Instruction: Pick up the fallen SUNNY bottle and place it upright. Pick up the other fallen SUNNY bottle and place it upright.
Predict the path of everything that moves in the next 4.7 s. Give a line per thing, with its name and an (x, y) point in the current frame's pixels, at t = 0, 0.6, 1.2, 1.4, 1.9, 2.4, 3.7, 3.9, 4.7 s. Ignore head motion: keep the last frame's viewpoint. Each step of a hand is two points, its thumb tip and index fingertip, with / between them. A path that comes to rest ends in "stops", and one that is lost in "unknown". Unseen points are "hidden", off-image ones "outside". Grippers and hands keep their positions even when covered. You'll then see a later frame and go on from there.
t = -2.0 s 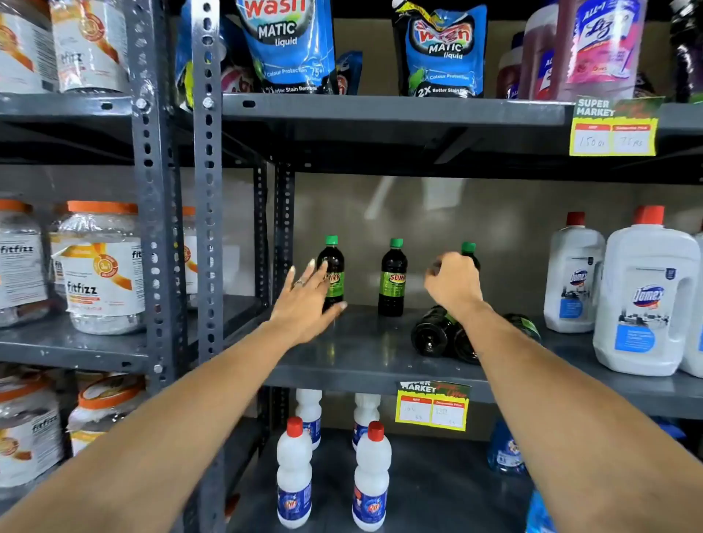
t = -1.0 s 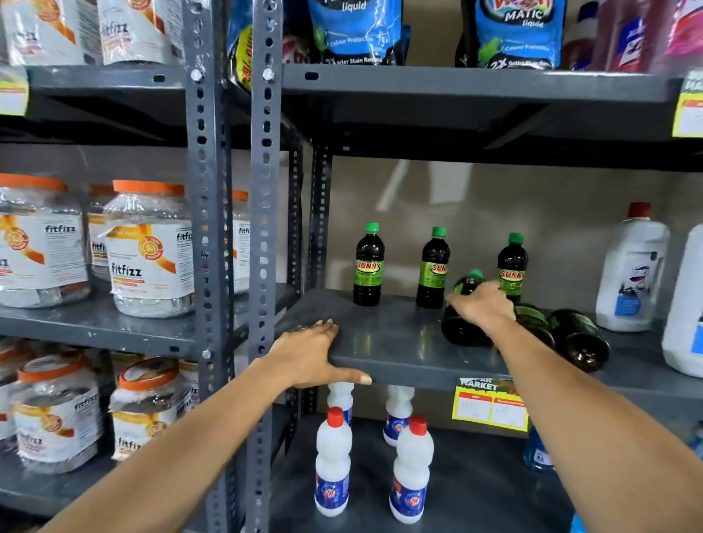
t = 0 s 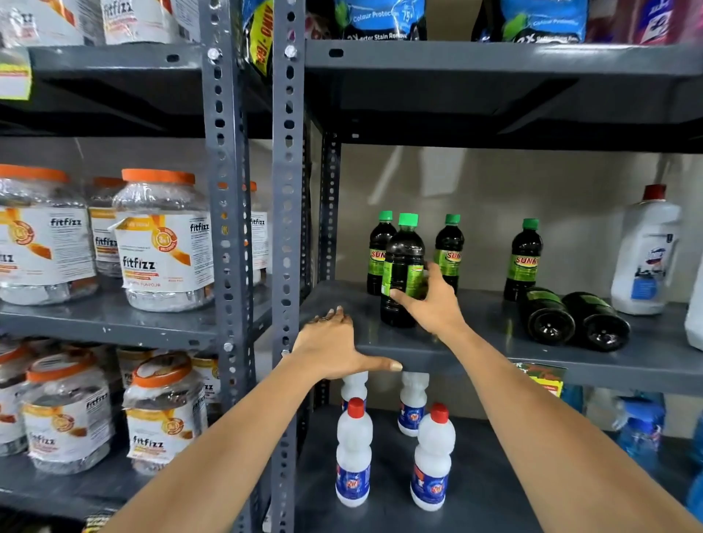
dark SUNNY bottle with green cap: (403, 273) (397, 272) (389, 272) (387, 270) (381, 269) stops
dark SUNNY bottle with green cap: (545, 314) (545, 314) (545, 314) (545, 314) (545, 314) (550, 318) (474, 274) stops
left hand: (398, 365)/(350, 308) (398, 363)/(350, 324) (399, 362)/(352, 332) (399, 361)/(351, 327) (398, 365)/(360, 331) (454, 359)/(412, 334) (446, 367)/(412, 321) (448, 361)/(411, 328) (446, 355)/(408, 334)
right hand: (391, 292)/(413, 266) (386, 305)/(409, 274) (389, 310)/(401, 283) (388, 306)/(396, 282) (389, 287)/(402, 273) (524, 293)/(555, 287) (458, 287)/(484, 276) (457, 296)/(480, 277) (453, 299)/(475, 275)

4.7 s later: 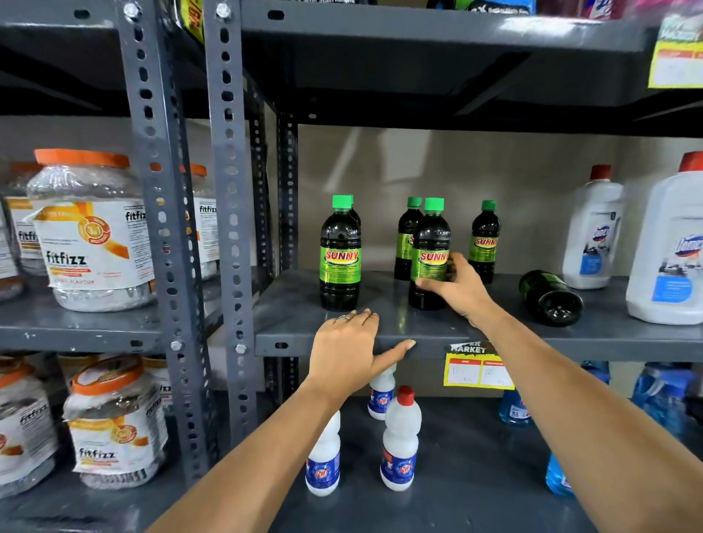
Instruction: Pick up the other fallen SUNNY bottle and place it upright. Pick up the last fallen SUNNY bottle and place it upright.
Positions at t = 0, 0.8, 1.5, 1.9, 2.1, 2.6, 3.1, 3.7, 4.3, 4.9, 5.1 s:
dark SUNNY bottle with green cap: (431, 256) (427, 255) (427, 255) (427, 255) (427, 255) (427, 255) (427, 255) (427, 255) (425, 254) (453, 261) (453, 261)
dark SUNNY bottle with green cap: (550, 298) (550, 298) (548, 293) (537, 258) (533, 258) (524, 258) (520, 258) (521, 258) (521, 258) (540, 263) (541, 263)
left hand: (407, 339)/(370, 321) (408, 332)/(372, 321) (514, 340)/(456, 322) (512, 339)/(455, 326) (510, 339)/(455, 323) (507, 338)/(454, 322) (509, 339)/(453, 322) (508, 338)/(454, 322) (453, 301)/(406, 277) (474, 311)/(442, 291) (475, 310)/(442, 290)
right hand: (415, 283)/(436, 258) (426, 260)/(456, 237) (528, 276)/(543, 291) (519, 270)/(546, 259) (512, 281)/(538, 263) (509, 287)/(532, 258) (507, 291)/(517, 271) (505, 291)/(529, 272) (502, 293)/(529, 276) (520, 302)/(550, 284) (522, 301)/(552, 283)

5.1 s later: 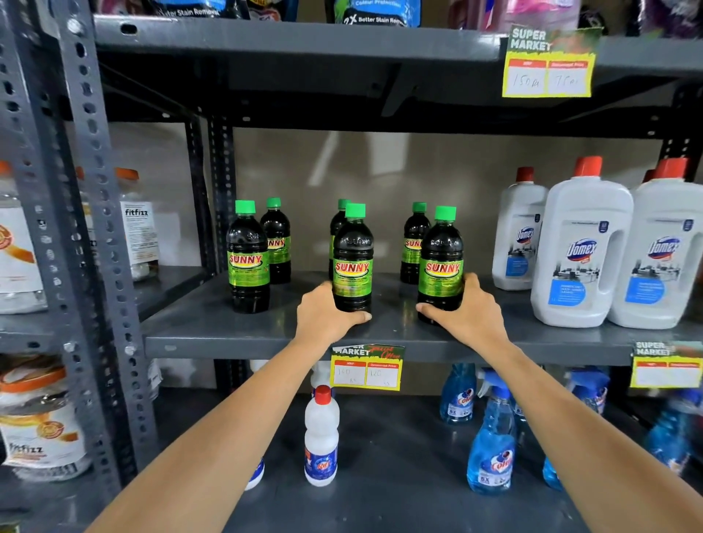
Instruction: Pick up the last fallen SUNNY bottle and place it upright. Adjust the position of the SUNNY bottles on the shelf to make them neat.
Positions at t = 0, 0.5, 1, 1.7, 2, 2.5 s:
left hand: (370, 313)/(344, 293) (370, 315)/(344, 294) (251, 327)/(220, 315) (241, 355)/(201, 316) stops
right hand: (417, 304)/(454, 287) (417, 303)/(451, 290) (356, 284)/(359, 281) (232, 298)/(258, 283) (229, 307)/(251, 287) (227, 308)/(248, 287)

